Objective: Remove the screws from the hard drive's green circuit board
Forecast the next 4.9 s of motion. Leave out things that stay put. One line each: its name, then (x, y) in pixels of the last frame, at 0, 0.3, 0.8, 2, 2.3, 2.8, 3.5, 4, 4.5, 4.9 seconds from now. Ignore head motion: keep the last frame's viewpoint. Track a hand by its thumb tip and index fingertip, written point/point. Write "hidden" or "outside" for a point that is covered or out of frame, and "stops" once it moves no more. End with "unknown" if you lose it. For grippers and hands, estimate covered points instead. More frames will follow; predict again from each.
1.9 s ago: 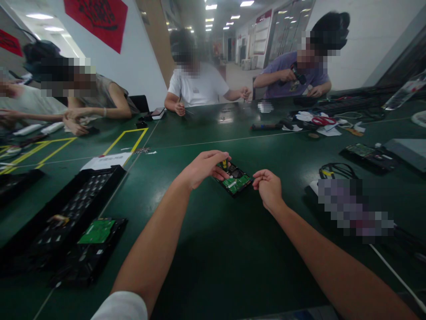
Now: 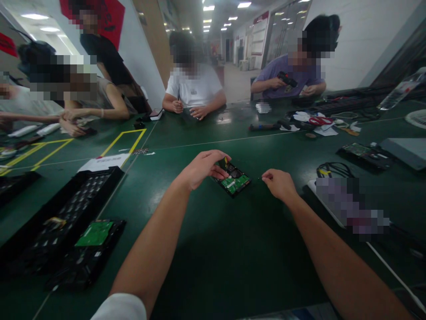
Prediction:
right hand: (264, 179)/(262, 178) (264, 175)/(260, 176) (264, 178)/(261, 178) (261, 173)/(261, 175) (266, 171)/(265, 172) (265, 174)/(262, 174) (263, 172)/(261, 174) (264, 173)/(258, 172) (270, 172)/(262, 170) (266, 173)/(261, 171)

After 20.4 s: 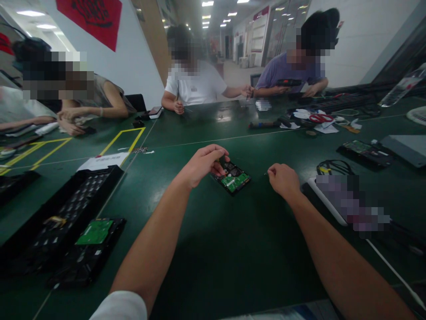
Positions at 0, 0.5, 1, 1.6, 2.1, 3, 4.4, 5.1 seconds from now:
left hand: (226, 151)/(228, 155) (225, 151)/(229, 155) (224, 151)/(228, 154) (222, 151)/(227, 151) (230, 154)/(231, 157) (224, 150)/(226, 148) (227, 155)/(237, 149) (234, 157)/(233, 154)
right hand: (270, 170)/(269, 172) (268, 172)/(268, 174) (264, 171)/(264, 173) (241, 182)/(240, 177) (231, 194)/(236, 181) (233, 192)/(237, 178) (245, 180)/(243, 175) (259, 170)/(250, 165)

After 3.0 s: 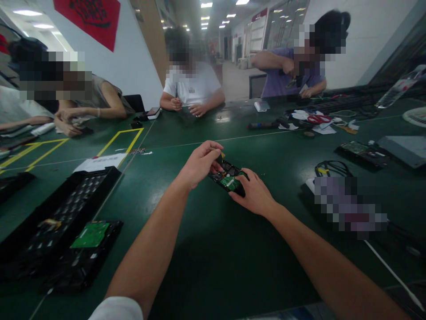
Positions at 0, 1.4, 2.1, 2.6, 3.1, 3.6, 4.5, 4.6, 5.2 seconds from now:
small yellow and black screwdriver: (220, 157) (225, 160) (222, 156) (221, 155) (229, 158) (228, 158) stops
left hand: (222, 151)/(224, 149) (225, 156)/(235, 150) (232, 158)/(231, 155) (228, 156)/(231, 155) (228, 157)/(232, 153) (225, 154)/(230, 151) (227, 153)/(232, 153) (225, 152)/(231, 154) (227, 154)/(229, 156)
right hand: (232, 193)/(235, 179) (243, 181)/(242, 176) (258, 171)/(249, 166) (252, 176)/(247, 174) (251, 177)/(246, 175) (253, 177)/(245, 176) (252, 178)/(245, 175) (252, 179)/(244, 175) (251, 182)/(244, 174)

